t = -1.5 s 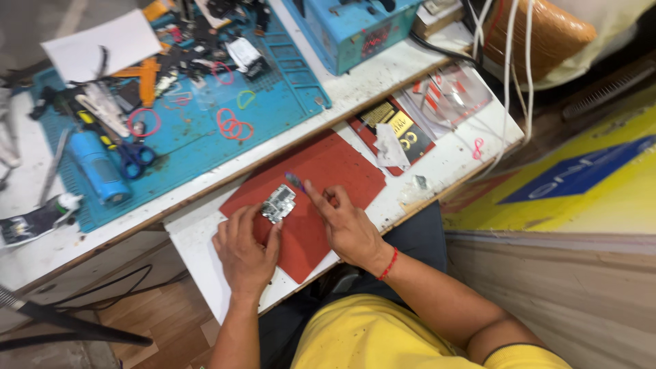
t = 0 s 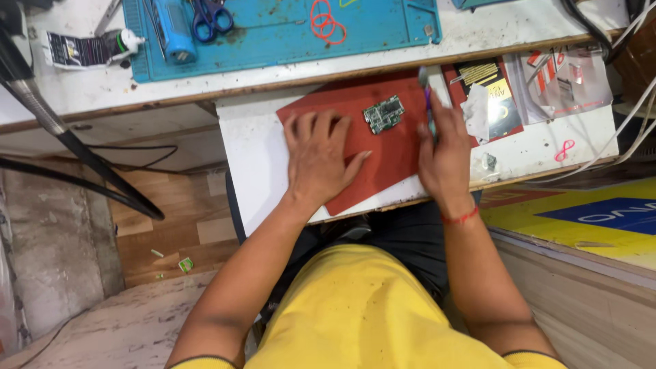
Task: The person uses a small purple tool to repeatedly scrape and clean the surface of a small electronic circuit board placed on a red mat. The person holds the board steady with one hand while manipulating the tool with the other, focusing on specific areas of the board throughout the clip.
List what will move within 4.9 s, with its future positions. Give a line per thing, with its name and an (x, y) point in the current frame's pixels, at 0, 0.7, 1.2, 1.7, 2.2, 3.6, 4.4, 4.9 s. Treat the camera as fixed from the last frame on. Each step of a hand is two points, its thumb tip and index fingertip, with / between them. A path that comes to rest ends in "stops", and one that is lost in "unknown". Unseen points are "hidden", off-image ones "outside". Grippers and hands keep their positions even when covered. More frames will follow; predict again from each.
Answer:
small green circuit board: (383, 115) (328, 140) (335, 133) (333, 131) (336, 133) (338, 129) stops
small purple toothbrush: (427, 97) (355, 137) (337, 148) (341, 142) (356, 119) (354, 132) (341, 150) (349, 137)
left hand: (366, 154)/(347, 118) (333, 165)/(310, 137) (333, 160)/(314, 132) (332, 158)/(312, 132) (338, 157)/(317, 131) stops
right hand: (426, 130)/(431, 93) (378, 167)/(362, 138) (372, 174)/(340, 151) (374, 168)/(341, 140) (381, 144)/(359, 116) (388, 163)/(359, 134) (381, 171)/(350, 150) (383, 160)/(355, 138)

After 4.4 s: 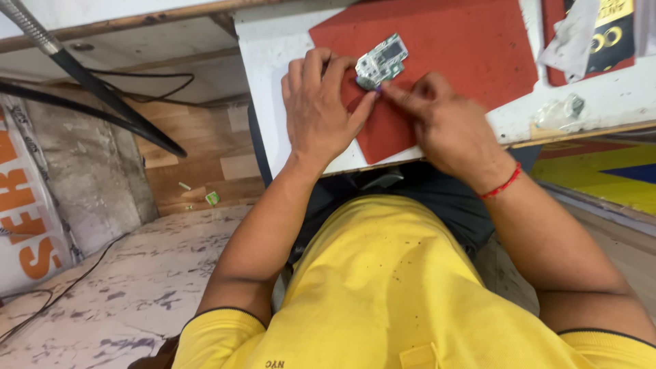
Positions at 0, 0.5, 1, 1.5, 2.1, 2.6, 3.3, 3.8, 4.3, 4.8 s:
small purple toothbrush: (376, 89) (387, 73) (379, 84) (380, 73) (387, 72) (386, 75) (380, 74) (377, 85) (389, 83) (379, 89)
right hand: (422, 118)/(386, 89) (426, 104)/(394, 74) (417, 111)/(387, 83) (415, 110)/(382, 77) (423, 110)/(390, 72) (425, 110)/(385, 75) (419, 108)/(384, 74) (414, 111)/(380, 82) (423, 117)/(394, 82) (417, 117)/(382, 89)

